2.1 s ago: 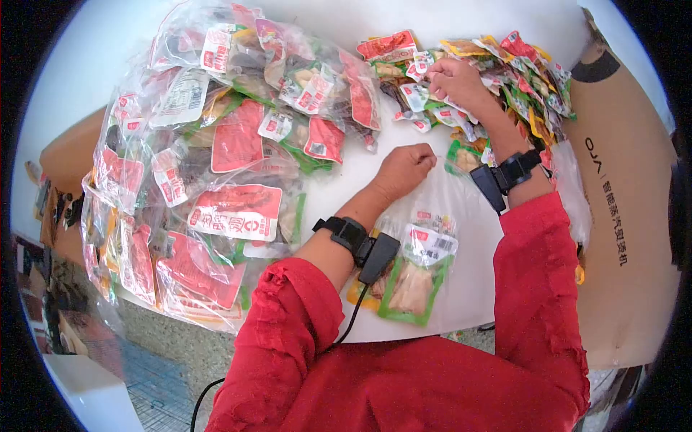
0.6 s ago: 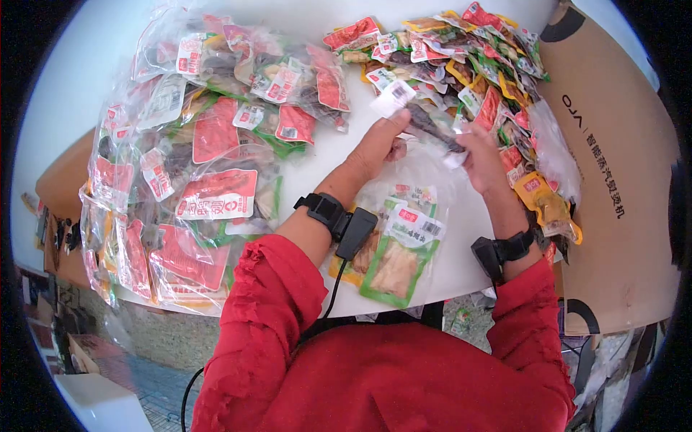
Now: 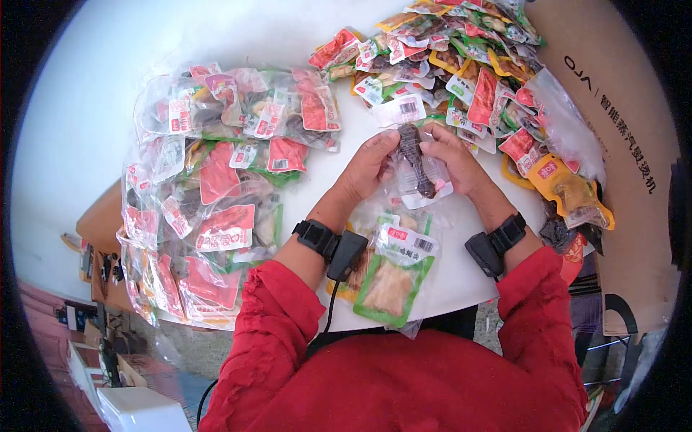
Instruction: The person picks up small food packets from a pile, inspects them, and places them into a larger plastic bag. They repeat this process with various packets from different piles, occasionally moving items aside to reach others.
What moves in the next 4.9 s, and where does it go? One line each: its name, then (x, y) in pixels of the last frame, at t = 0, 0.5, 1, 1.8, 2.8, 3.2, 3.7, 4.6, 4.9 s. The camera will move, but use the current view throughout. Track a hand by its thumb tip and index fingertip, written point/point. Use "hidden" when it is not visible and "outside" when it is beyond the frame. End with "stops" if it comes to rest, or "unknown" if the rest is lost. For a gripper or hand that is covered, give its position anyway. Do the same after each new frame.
clear packet with dark duck leg: (412, 152) (412, 155) (418, 150) (423, 169) (432, 158) stops
left hand: (395, 132)/(409, 140) (382, 131)/(393, 143) (390, 133)/(403, 142) (425, 163)/(429, 159) (434, 173)/(437, 147) (422, 180)/(433, 152) stops
right hand: (424, 141)/(415, 136) (429, 147)/(417, 136) (434, 135)/(421, 129) (436, 130)/(427, 129) (457, 118)/(443, 122) stops

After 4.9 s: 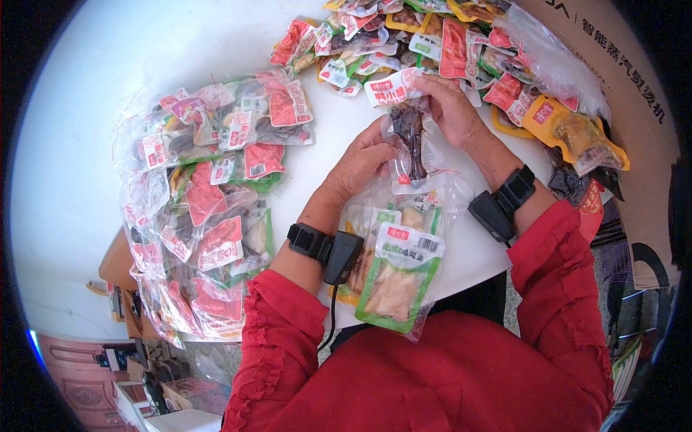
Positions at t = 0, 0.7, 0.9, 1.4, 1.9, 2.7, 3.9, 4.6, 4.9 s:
clear zip bag with snack packets: (402, 252) (402, 252) (402, 252) (402, 252) (402, 252) (405, 243) (404, 240) (384, 257) (352, 279)
clear packet with dark duck leg: (405, 130) (405, 129) (406, 130) (405, 130) (406, 131) (393, 107) (413, 93) (417, 90) (418, 137)
left hand: (396, 152)/(406, 119) (397, 153)/(406, 119) (399, 151)/(407, 120) (400, 148)/(409, 124) (403, 137)/(409, 131) (390, 121)/(408, 131) (390, 123)/(399, 138) (397, 140)/(391, 134) (392, 138)/(381, 140)
right hand: (419, 76)/(407, 83) (418, 76)/(409, 86) (418, 77)/(407, 85) (418, 78)/(407, 86) (416, 79)/(406, 87) (410, 95)/(391, 102) (414, 79)/(402, 81) (436, 65)/(426, 57) (414, 87)/(412, 88)

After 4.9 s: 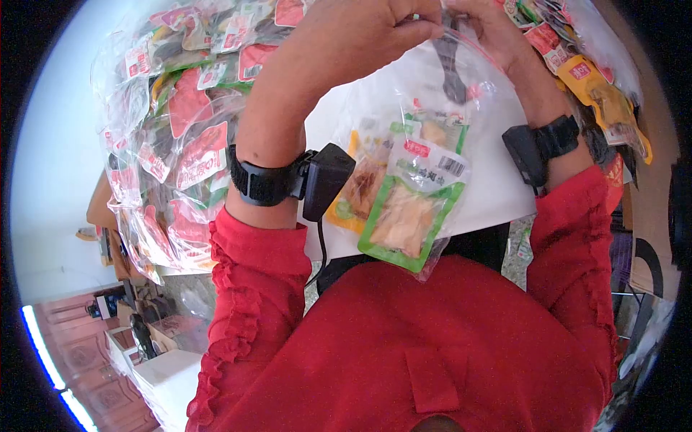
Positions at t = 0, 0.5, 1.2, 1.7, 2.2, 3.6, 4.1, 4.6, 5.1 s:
clear zip bag with snack packets: (416, 151) (414, 144) (402, 148) (406, 121) (408, 120) (399, 124) (407, 137) stops
clear packet with dark duck leg: (449, 52) (415, 54) (367, 114) (368, 101) (369, 101) (349, 97) (372, 99) stops
red and white snack packet: outside outside outside outside outside outside (370, 1) (401, 8) (403, 6)
left hand: (436, 26)/(420, 27) (432, 13)/(416, 14) (408, 19)/(400, 20) (380, 22)/(381, 27) (380, 23)/(381, 26) outside (359, 0)/(365, 3) (358, 0)/(370, 9) (379, 11)/(378, 13)
right hand: outside/(450, 1) (449, 10)/(437, 21) (405, 60)/(397, 62) (431, 32)/(420, 32) (414, 17)/(410, 23) outside outside (439, 2)/(430, 4) outside

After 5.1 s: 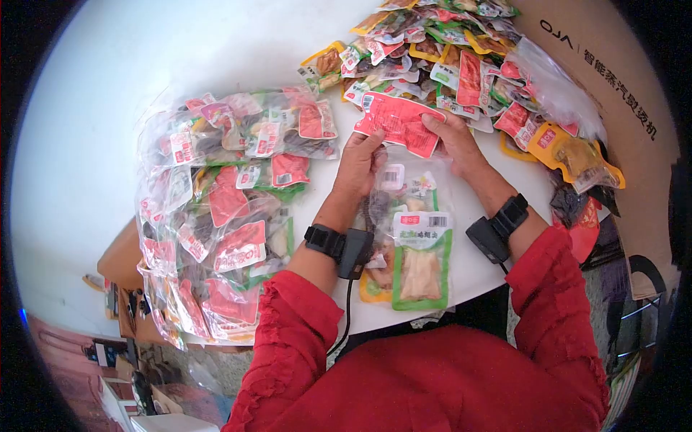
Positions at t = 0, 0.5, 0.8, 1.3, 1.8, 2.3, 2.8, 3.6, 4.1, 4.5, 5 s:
left hand: (381, 131)/(381, 132) (389, 139)/(385, 125) (382, 136)/(380, 123) (377, 129)/(381, 124) (376, 128)/(382, 123) (378, 128)/(382, 123) (376, 130)/(385, 125) (358, 116)/(405, 124) (393, 137)/(397, 130) (400, 142)/(405, 134) (373, 123)/(388, 131)
right hand: (426, 114)/(418, 113) (426, 114)/(417, 114) (424, 116)/(412, 118) (415, 129)/(407, 130) (414, 133)/(406, 134) (414, 133)/(405, 132) (417, 121)/(400, 126) (433, 107)/(430, 112) (435, 104)/(433, 116) (442, 101)/(433, 113) (442, 99)/(434, 109)

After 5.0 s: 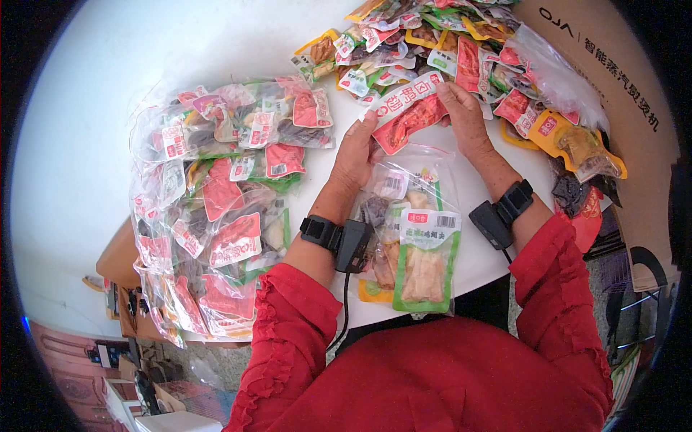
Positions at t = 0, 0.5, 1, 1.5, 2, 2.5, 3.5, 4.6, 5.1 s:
clear zip bag with snack packets: (410, 231) (410, 231) (410, 231) (410, 231) (410, 231) (409, 239) (408, 235) (395, 179) (387, 185)
red and white snack packet: (407, 111) (404, 110) (406, 110) (427, 115) (429, 117) (427, 99) (403, 248) (424, 203) (433, 211)
left hand: (370, 109)/(385, 118) (367, 110)/(384, 116) (369, 109)/(383, 119) (413, 144)/(420, 139) (413, 138)/(415, 151) (401, 147)/(403, 134) (407, 114)/(402, 110) (386, 128)/(397, 132) (388, 130)/(400, 132)
right hand: (440, 85)/(432, 95) (436, 88)/(431, 93) (439, 86)/(435, 94) (444, 83)/(436, 81) (437, 89)/(429, 82) (447, 84)/(439, 80) (441, 97)/(416, 92) (349, 74)/(344, 56) (323, 69)/(294, 48)

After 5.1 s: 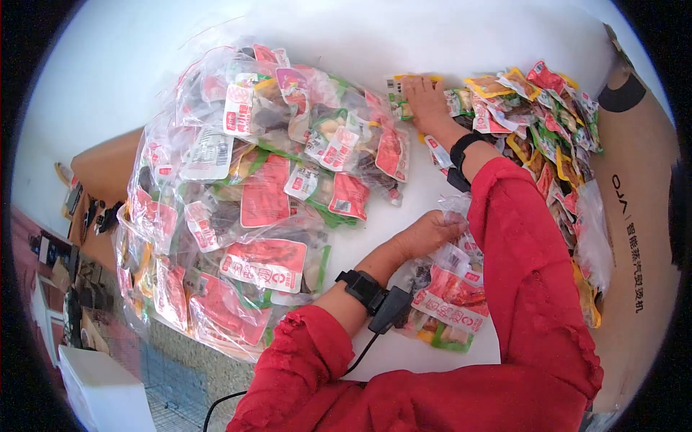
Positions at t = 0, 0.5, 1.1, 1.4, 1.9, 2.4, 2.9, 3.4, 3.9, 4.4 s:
clear zip bag with snack packets: (446, 281) (445, 281) (447, 282) (449, 281) (459, 280) (472, 248) (384, 72) (378, 80) stops
red and white snack packet: (452, 299) (452, 301) (453, 302) (454, 301) (456, 297) (463, 270) (399, 77) (402, 99) stops
bunch of green and yellow snack packets: (413, 95) (413, 100) (415, 95) (423, 74) (458, 96) (529, 237) (503, 248) (494, 256) (481, 252) (471, 231)
left hand: (464, 227)/(469, 231) (463, 231)/(472, 228) (465, 230)/(471, 232) (466, 229)/(470, 233) (464, 229)/(465, 237) (470, 193)/(474, 205) (375, 58)/(369, 57) (357, 25)/(336, 16) (493, 219)/(496, 202) (495, 281)/(500, 262)
right hand: (418, 113)/(406, 77) (413, 104)/(402, 86) (421, 98)/(417, 87) (422, 84)/(430, 67) (466, 89)/(461, 82) (535, 236)/(544, 195) (515, 251)/(514, 226) (507, 251)/(500, 232) (500, 252)/(508, 230) (609, 269)/(620, 255)

